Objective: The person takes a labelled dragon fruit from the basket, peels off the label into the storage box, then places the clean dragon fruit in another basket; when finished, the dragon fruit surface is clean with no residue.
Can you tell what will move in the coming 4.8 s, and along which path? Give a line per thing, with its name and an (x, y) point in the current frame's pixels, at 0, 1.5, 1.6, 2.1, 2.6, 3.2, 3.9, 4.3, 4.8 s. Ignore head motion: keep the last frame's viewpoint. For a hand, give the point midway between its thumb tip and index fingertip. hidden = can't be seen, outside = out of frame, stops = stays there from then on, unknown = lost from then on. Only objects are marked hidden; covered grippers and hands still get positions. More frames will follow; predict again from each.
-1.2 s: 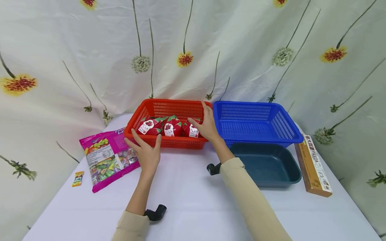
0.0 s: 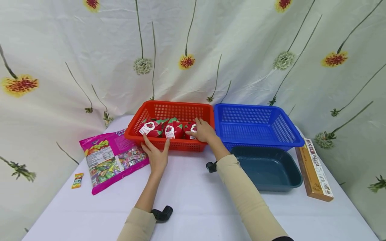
red dragon fruit: (192, 131) (191, 130) (191, 130) (192, 129) (197, 114) (201, 172) (193, 175) (197, 170) (195, 174)
white fruit label sticker: (194, 131) (194, 131) (194, 131) (194, 129) (201, 117) (212, 177) (201, 178) (206, 169) (203, 175)
right hand: (184, 125) (181, 124) (181, 125) (182, 125) (187, 111) (191, 173) (184, 177) (193, 168) (193, 174)

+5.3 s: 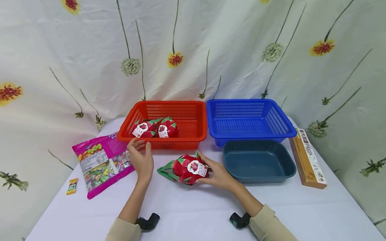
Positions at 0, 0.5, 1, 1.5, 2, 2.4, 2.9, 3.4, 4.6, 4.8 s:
red dragon fruit: (189, 169) (188, 170) (188, 171) (186, 169) (185, 167) (185, 168) (185, 166) (177, 161) stops
white fruit label sticker: (197, 169) (196, 169) (193, 170) (192, 167) (191, 167) (192, 168) (191, 166) (223, 158) (248, 165) (248, 163)
left hand: (139, 139) (178, 162) (181, 168) (179, 166) (178, 165) (179, 167) (179, 163) (171, 159) stops
right hand: (189, 166) (189, 167) (187, 168) (187, 167) (192, 159) (193, 160) (194, 161) (225, 150) (241, 158) (240, 160)

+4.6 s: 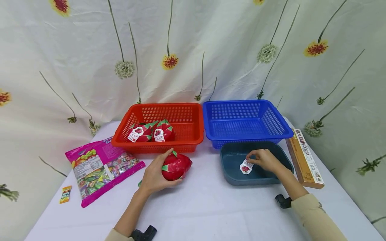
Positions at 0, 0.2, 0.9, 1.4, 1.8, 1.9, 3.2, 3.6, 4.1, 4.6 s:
red dragon fruit: (176, 167) (175, 167) (175, 166) (183, 161) (213, 114) (227, 99) (243, 126) (242, 127) (263, 128) (262, 127)
left hand: (169, 164) (169, 164) (169, 164) (175, 157) (204, 112) (218, 98) (238, 122) (235, 122) (251, 123) (244, 124)
right hand: (239, 160) (238, 162) (238, 162) (242, 157) (266, 120) (274, 117) (274, 126) stops

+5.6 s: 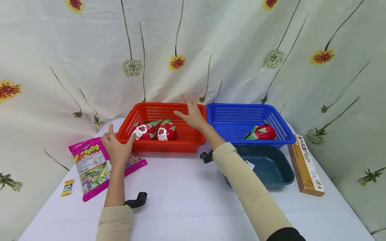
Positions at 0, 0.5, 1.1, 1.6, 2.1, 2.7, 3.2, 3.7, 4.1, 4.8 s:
red dragon fruit: (167, 131) (165, 130) (166, 130) (174, 126) (180, 138) (185, 183) (185, 174) stops
white fruit label sticker: (162, 134) (162, 134) (163, 135) (172, 128) (179, 147) (189, 191) (190, 177) (193, 175) (193, 173) (191, 171)
left hand: (115, 129) (120, 133) (120, 133) (121, 134) (120, 134) (120, 134) (121, 133) (120, 134) (120, 133) (160, 152)
right hand: (171, 104) (155, 124) (156, 126) (165, 118) (171, 132) (175, 177) (183, 168) (185, 173) stops

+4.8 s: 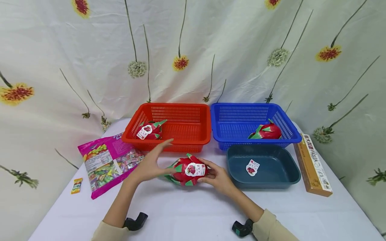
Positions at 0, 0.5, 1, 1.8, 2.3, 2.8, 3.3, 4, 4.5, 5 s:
white fruit label sticker: (195, 169) (194, 169) (193, 170) (191, 171) (192, 172) (191, 171) (191, 170) (190, 171) (195, 171) (252, 162)
left hand: (165, 151) (181, 169) (181, 170) (178, 170) (179, 171) (179, 170) stops
right hand: (192, 169) (191, 169) (190, 170) (192, 165) (192, 166) (192, 167) (193, 166) (190, 168) (198, 170) (254, 158)

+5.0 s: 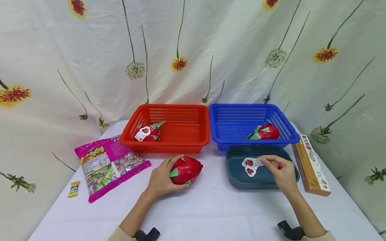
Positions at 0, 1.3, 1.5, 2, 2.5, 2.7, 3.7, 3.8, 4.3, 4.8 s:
red dragon fruit: (185, 171) (185, 170) (185, 170) (185, 170) (185, 170) (185, 170) (185, 168) (185, 169) (211, 137) (240, 102)
white fruit label sticker: (252, 163) (259, 168) stops
left hand: (178, 170) (178, 169) (178, 169) (178, 169) (178, 168) (178, 168) (177, 167) (176, 167) (201, 134) (231, 99)
right hand: (253, 159) (249, 166) (249, 165) (250, 164) (248, 167) (248, 166) (279, 128) (278, 130) stops

